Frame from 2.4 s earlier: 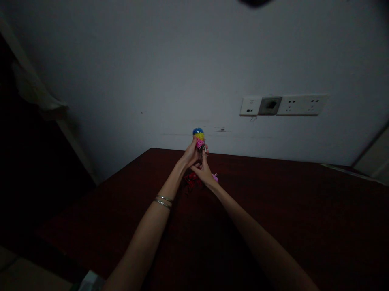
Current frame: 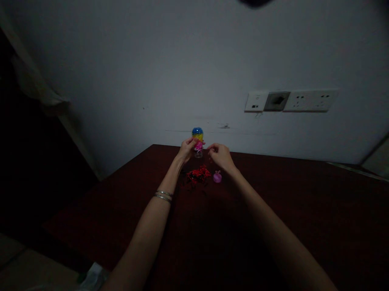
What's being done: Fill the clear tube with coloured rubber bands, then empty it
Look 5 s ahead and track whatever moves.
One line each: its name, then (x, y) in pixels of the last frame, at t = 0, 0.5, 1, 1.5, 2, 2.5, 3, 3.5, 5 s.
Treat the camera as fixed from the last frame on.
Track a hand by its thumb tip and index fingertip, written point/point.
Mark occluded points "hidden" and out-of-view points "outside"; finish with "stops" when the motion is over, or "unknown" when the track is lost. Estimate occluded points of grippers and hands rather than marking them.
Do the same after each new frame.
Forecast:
clear plastic tube: (198, 141) (190, 141) (203, 142) (197, 144) (191, 141) (203, 144) (198, 142) (193, 143) (194, 145)
bunch of coloured rubber bands: (198, 140) (189, 140) (203, 141) (196, 141) (189, 140) (203, 142) (197, 140) (193, 141) (194, 146)
left hand: (199, 139)/(200, 141) (187, 136)/(193, 136) (201, 139)/(208, 142) (193, 138)/(199, 141) (187, 136)/(192, 138) (201, 141)/(208, 144) (195, 138)/(202, 140) (190, 136)/(195, 139) (196, 140)/(194, 140)
right hand: (211, 153)/(205, 150) (198, 168)/(196, 150) (196, 165)/(203, 146) (195, 168)/(198, 152) (196, 167)/(197, 155) (195, 165)/(202, 150) (197, 164)/(200, 150) (200, 161)/(199, 159) (201, 163)/(200, 162)

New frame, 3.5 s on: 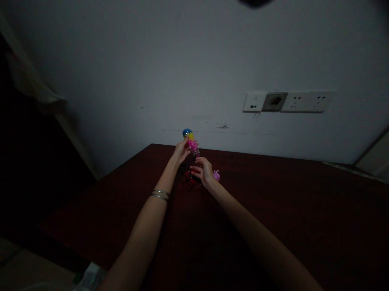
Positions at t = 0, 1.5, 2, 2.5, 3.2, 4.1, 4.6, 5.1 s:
clear plastic tube: (191, 142) (192, 145) (195, 145) (199, 148) (192, 142) (198, 144) (192, 144) (189, 142)
bunch of coloured rubber bands: (191, 141) (192, 145) (195, 145) (199, 148) (193, 144) (198, 144) (192, 144) (190, 143)
left hand: (188, 136)/(193, 138) (195, 140)/(193, 140) (197, 142)/(196, 139) (202, 149)/(204, 144) (195, 138)/(194, 139) (197, 141)/(200, 142) (189, 136)/(192, 138) (188, 136)/(190, 137)
right hand: (198, 161)/(197, 159) (199, 163)/(198, 162) (197, 164)/(199, 158) (196, 159)/(199, 154) (199, 157)/(203, 152) (194, 162)/(196, 151) stops

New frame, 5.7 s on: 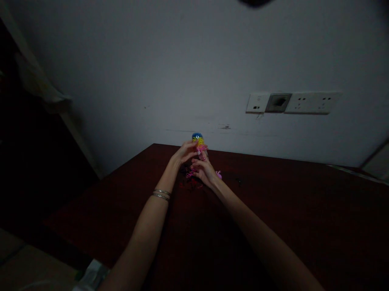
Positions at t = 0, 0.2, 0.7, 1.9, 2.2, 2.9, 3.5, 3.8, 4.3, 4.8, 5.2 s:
clear plastic tube: (199, 145) (197, 144) (192, 145) (198, 143) (200, 143) (187, 142) (199, 146) (198, 146) (190, 144) (196, 149) (191, 145)
bunch of coloured rubber bands: (199, 144) (197, 144) (193, 146) (198, 144) (199, 143) (195, 176) stops
left hand: (198, 142)/(202, 143) (196, 140)/(199, 140) (193, 139)/(192, 138) (197, 138)/(199, 138) (200, 141)/(204, 141) (185, 136)/(187, 136) (198, 142)/(203, 142) (196, 141)/(200, 141) (189, 139)/(191, 136) (200, 149)/(198, 141) (193, 139)/(192, 140)
right hand: (195, 164)/(199, 150) (196, 163)/(199, 151) (200, 162)/(202, 157) (195, 162)/(203, 147) (196, 162)/(202, 145) (197, 165)/(195, 158) (194, 164)/(197, 151) (195, 163)/(197, 151) (200, 161)/(196, 159) (200, 159)/(196, 168) (199, 162)/(196, 160)

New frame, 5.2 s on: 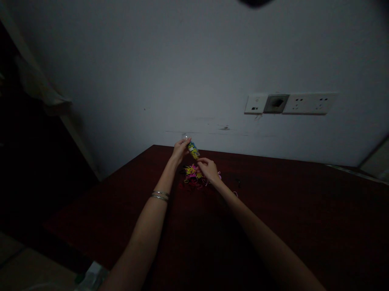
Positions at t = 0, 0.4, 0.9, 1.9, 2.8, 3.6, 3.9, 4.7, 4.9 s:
left hand: (192, 140)/(191, 141) (189, 137)/(190, 139) (198, 142)/(202, 141) (196, 143)/(195, 135) (200, 144)/(199, 140) (191, 135)/(192, 137) (196, 138)/(198, 136) stops
right hand: (198, 163)/(196, 161) (200, 162)/(197, 154) (192, 164)/(198, 148) (202, 160)/(199, 163) (197, 159)/(199, 154) (204, 161)/(200, 152) (195, 163)/(202, 146) (202, 160)/(201, 156) (204, 159)/(203, 159)

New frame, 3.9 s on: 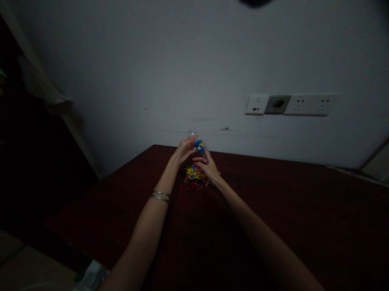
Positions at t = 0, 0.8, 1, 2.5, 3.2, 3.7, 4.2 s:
pink tube cap: (219, 177) (219, 177) (219, 177) (219, 177) (217, 177) (216, 156) (215, 150)
right hand: (196, 163)/(203, 146) (203, 161)/(201, 156) (205, 159)/(203, 159) (212, 165)/(208, 160) (219, 183)/(214, 177) (215, 160)/(215, 154) (214, 156)/(214, 148)

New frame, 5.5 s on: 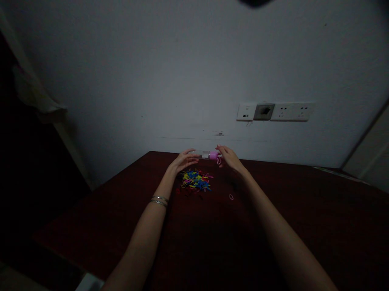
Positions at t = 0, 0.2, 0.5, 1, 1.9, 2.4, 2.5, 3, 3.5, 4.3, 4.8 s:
clear plastic tube: (200, 154) (200, 155) (201, 155) (200, 155) (201, 155) (200, 154) (200, 155) (200, 155) (212, 156) (205, 159) (199, 160)
pink tube cap: (214, 155) (213, 155) (213, 155) (213, 156) (213, 156) (214, 154) (214, 154) (213, 154) (214, 146) (215, 152) (209, 161)
left hand: (194, 156)/(195, 150) (194, 156)/(194, 150) (194, 156)/(195, 151) (194, 156)/(194, 150) (195, 159)/(195, 150) (195, 161)/(195, 150) (195, 161)/(194, 150) (195, 162)/(195, 151) (177, 162)/(176, 157) stops
right hand: (217, 147)/(214, 150) (212, 161)/(212, 152) (212, 154)/(213, 150) (212, 161)/(212, 152) (212, 152)/(213, 159) (210, 158)/(211, 153) (210, 155)/(211, 156) (211, 152)/(212, 153) (211, 148)/(213, 144) (212, 152)/(217, 149) (207, 160)/(210, 160)

